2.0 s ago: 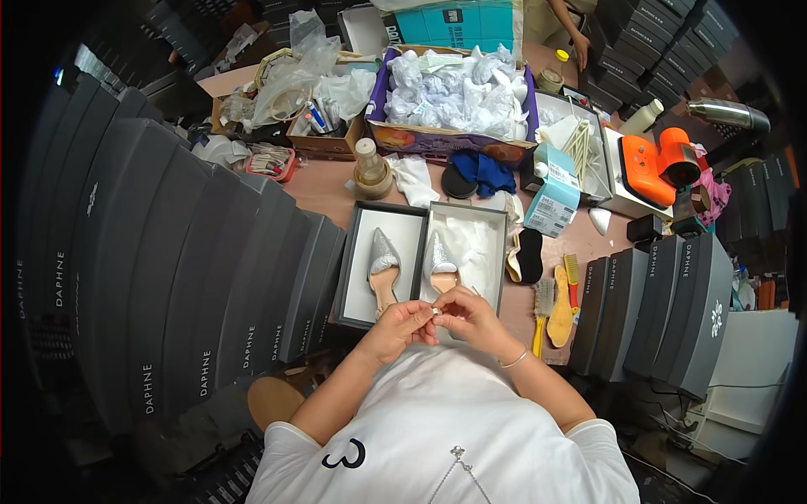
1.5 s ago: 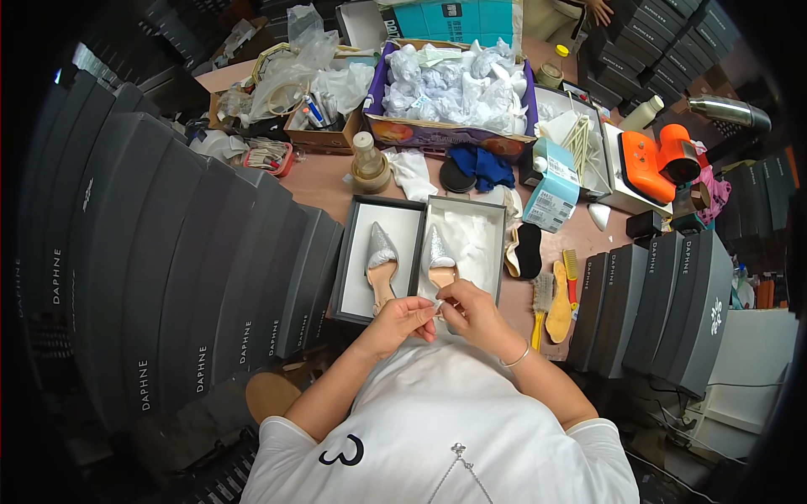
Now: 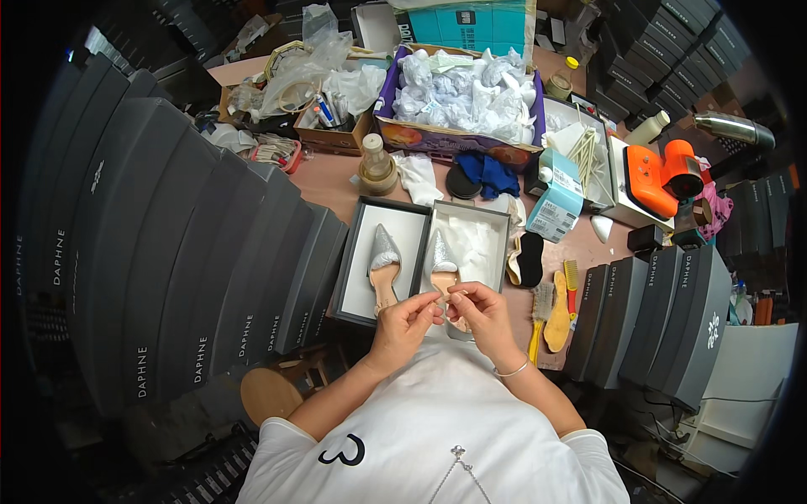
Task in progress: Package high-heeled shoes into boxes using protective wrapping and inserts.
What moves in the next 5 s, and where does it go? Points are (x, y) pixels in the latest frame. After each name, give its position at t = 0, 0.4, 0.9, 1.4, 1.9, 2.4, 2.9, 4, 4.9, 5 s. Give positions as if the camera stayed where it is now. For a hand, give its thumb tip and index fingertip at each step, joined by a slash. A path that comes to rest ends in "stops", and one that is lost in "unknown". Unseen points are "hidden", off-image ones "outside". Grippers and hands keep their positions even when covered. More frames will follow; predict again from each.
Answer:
silver high-heeled shoe: (444, 267) (443, 267) (443, 267) (442, 269) (441, 263) (443, 266) (444, 268) (445, 285) (456, 289) (459, 294)
left hand: (432, 308)/(437, 296) (432, 307)/(439, 297) (437, 308)/(443, 299) (433, 313)/(442, 300) (410, 294)/(407, 269) (433, 311)/(435, 304) (435, 308)/(437, 301) (355, 267)/(340, 257) (441, 281)/(463, 291) (443, 282)/(468, 293)
right hand: (455, 295)/(447, 294) (455, 298)/(448, 297) (460, 297)/(453, 296) (445, 317)/(444, 300) (429, 300)/(425, 304) (448, 308)/(447, 306) (451, 303)/(452, 310) (477, 278)/(481, 255) (481, 343)/(483, 312) (484, 341)/(485, 316)

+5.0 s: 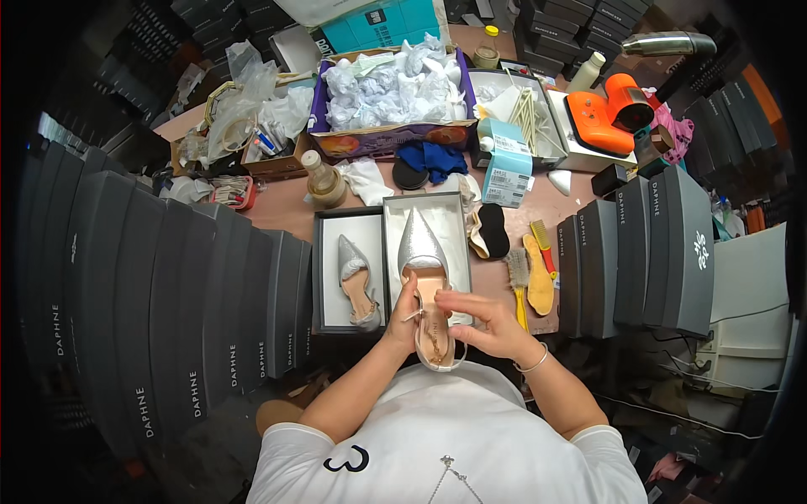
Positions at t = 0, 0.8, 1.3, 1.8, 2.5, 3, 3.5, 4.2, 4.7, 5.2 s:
silver high-heeled shoe: (425, 280) (526, 300) (530, 288) (540, 335) (475, 436) (503, 392) hidden hidden hidden hidden
white fabric shoe bag: (449, 243) (426, 275) (437, 268) (427, 281) (447, 321) (474, 321) (521, 301) (524, 297) (537, 268) (543, 266)
white fabric shoe bag: hidden hidden (430, 254) (430, 254) (430, 254) (430, 254) (430, 254) (430, 254) (437, 247) (462, 295)
left hand: (408, 273)/(437, 278) (414, 236)/(411, 221) (439, 300)/(437, 292) (429, 332)/(426, 310) (432, 348)/(441, 340) (421, 353)/(422, 341) (532, 377)/(555, 370) (510, 407)/(538, 397) (424, 237)/(425, 227) (435, 321)/(441, 302)
right hand: (458, 320)/(453, 295) (513, 346)/(513, 303) (525, 330)/(519, 288) (560, 364)/(525, 326) (510, 462)/(463, 427) (507, 391)/(485, 367) (527, 337)/(517, 317) (520, 293)/(523, 274) (536, 336)/(533, 313) (465, 310)/(468, 301)

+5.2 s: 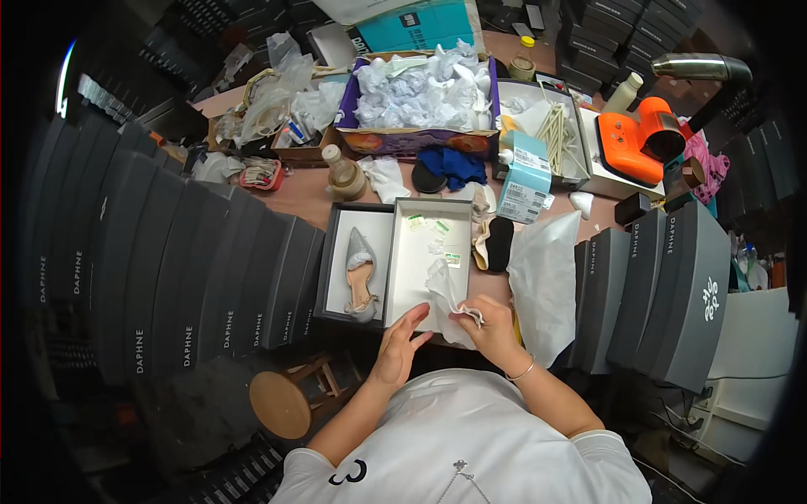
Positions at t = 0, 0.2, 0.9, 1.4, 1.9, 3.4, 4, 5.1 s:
silver high-heeled shoe: (361, 271) (361, 271) (361, 271) (358, 271) (383, 400) hidden (382, 395) hidden
white fabric shoe bag: (446, 302) (406, 324) (319, 389) (322, 379) (315, 357) (354, 399) (349, 409) (364, 332)
left hand: (419, 323)/(431, 307) (378, 335)/(393, 331) (300, 383)/(305, 377) (296, 364)/(301, 362) (331, 351)/(331, 348) (369, 433)/(372, 433) (331, 392)/(341, 389) (322, 335)/(361, 325)
right hand: (451, 319)/(455, 310) (408, 350)/(410, 349) (359, 399)/(370, 395) (354, 317)/(364, 296) (401, 415)/(389, 389) (367, 403)/(366, 378) (409, 421)/(397, 399) (339, 410)/(340, 410)

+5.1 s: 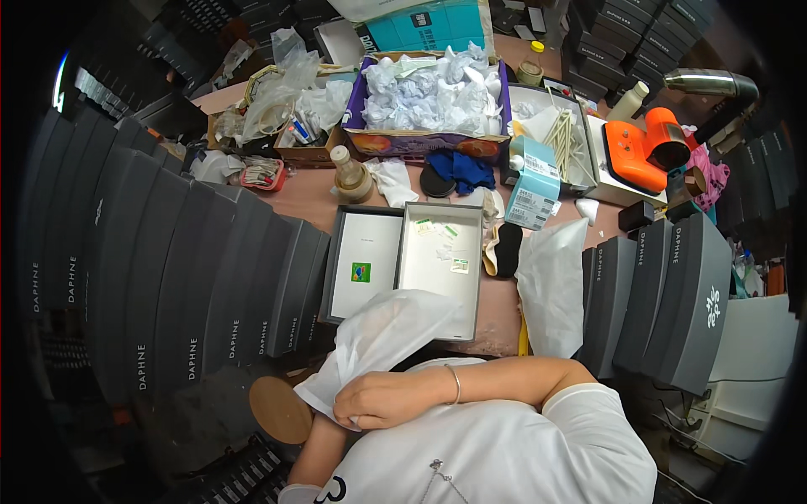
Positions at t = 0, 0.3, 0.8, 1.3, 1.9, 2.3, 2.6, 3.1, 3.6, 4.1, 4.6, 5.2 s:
white fabric shoe bag: (378, 343) (379, 306) (350, 278) (353, 280) (378, 274) (425, 302) (427, 311) (427, 308) (421, 310) (437, 309) (415, 307) (358, 285)
small white and green sachet: (450, 232) (450, 232) (447, 238) (452, 264) (460, 302) (444, 286) (434, 298) (442, 301) (440, 305) (439, 308) (437, 311) (377, 282)
small white and green sachet: (444, 252) (444, 252) (438, 250) (433, 249) (460, 302) (458, 285) (472, 296) (493, 313) (511, 328) (452, 316) hidden hidden
left hand: (333, 346)/(372, 334) (349, 321)/(354, 297) (310, 264)/(320, 259) (314, 269)/(324, 261) (354, 244)/(358, 227) (432, 305)/(434, 284) (430, 302)/(426, 303) (438, 305)/(437, 301) (426, 314)/(439, 307) (448, 334)/(454, 316) (426, 308)/(430, 306) (366, 290)/(369, 279)
right hand: (356, 424)/(356, 423) (358, 367)/(343, 358) (445, 247)/(446, 239) (436, 252)/(440, 249) (471, 292)/(469, 291) (471, 278)/(469, 275) (482, 303)/(480, 301) (541, 394)/(531, 391) (516, 336)/(509, 340) (459, 317)/(453, 325) (509, 358)/(508, 357) (446, 256)/(453, 248)

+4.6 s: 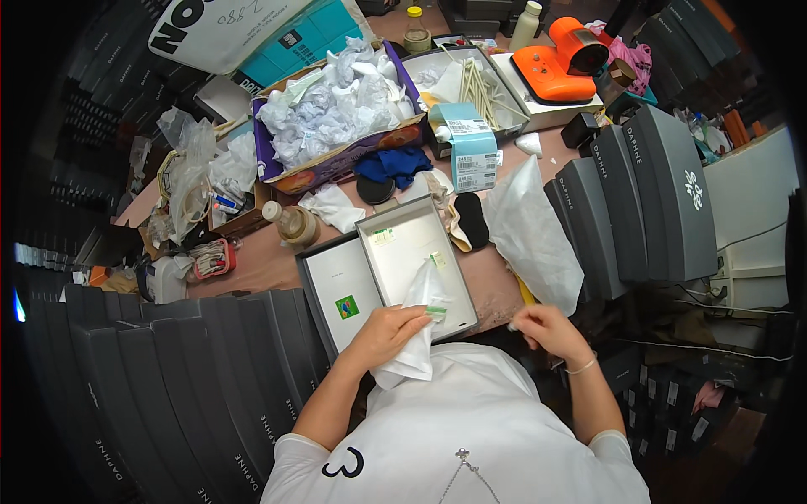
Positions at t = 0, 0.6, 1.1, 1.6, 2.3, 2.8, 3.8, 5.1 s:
white fabric shoe bag: (535, 237) (535, 237) (535, 237) (535, 237) (535, 237) (535, 237) (535, 237) (431, 276)
white fabric shoe bag: (414, 321) (350, 331) (363, 304) (340, 312) (331, 331) (398, 283) (408, 294) (409, 330)
small white and green sachet: (435, 312) (368, 318) (431, 287) (430, 280) (430, 280) hidden hidden hidden
left hand: (424, 319)/(427, 313) (361, 335)/(358, 322) (429, 307)/(418, 297) (344, 312)/(332, 291) (314, 319)/(301, 286) (438, 351)/(454, 335) (433, 304)/(439, 293) (411, 261)/(380, 243)
right hand: (523, 323)/(521, 323) (419, 253)/(422, 242) (418, 251)/(414, 229) (379, 152)/(381, 140) (518, 331)/(522, 326) (439, 293)/(411, 276) (434, 322)/(433, 317) (451, 317)/(455, 268)

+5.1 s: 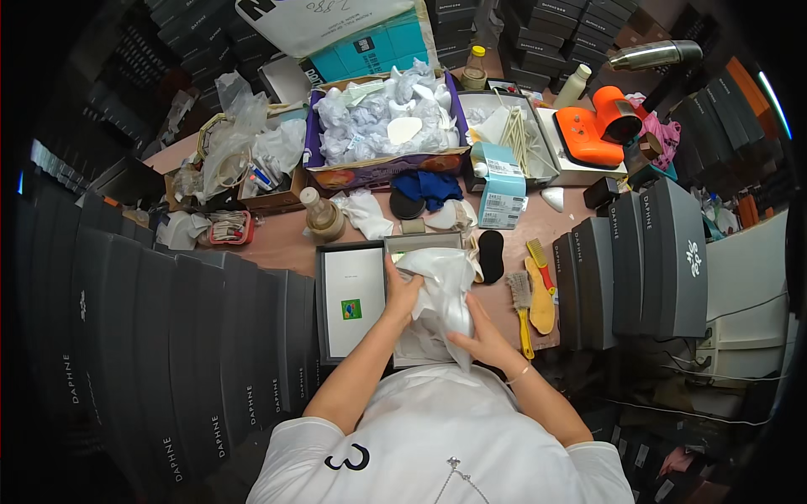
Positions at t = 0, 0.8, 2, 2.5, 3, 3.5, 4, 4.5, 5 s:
white fabric shoe bag: (440, 296) (434, 313) hidden hidden hidden hidden hidden hidden hidden
grey shoebox base with white interior: (426, 299) (436, 316) (442, 337) (566, 437) (581, 434) (581, 434) (581, 434) hidden hidden
dark grey shoebox lid: (352, 302) (351, 305) (445, 332) (573, 437) (591, 434) (591, 434) (591, 434) hidden hidden
closed grey Daphne shoebox: hidden hidden hidden hidden hidden (97, 308) (126, 346) (385, 345) (423, 317)
left hand: (426, 278)/(399, 255) (395, 343)/(386, 334) (393, 357)/(395, 330) (493, 436)/(510, 415) (436, 416)/(439, 395) (351, 460)/(353, 450) (339, 432)/(344, 418) (319, 351)/(355, 334) (359, 321)/(391, 305)
right hand: (452, 336)/(465, 293) (483, 346)/(482, 325) (464, 379)/(488, 341) (569, 464)/(561, 455) (590, 393)/(596, 382) (91, 434)/(73, 391) (139, 423)/(105, 399) (472, 394)/(453, 386) (480, 313)/(443, 280)

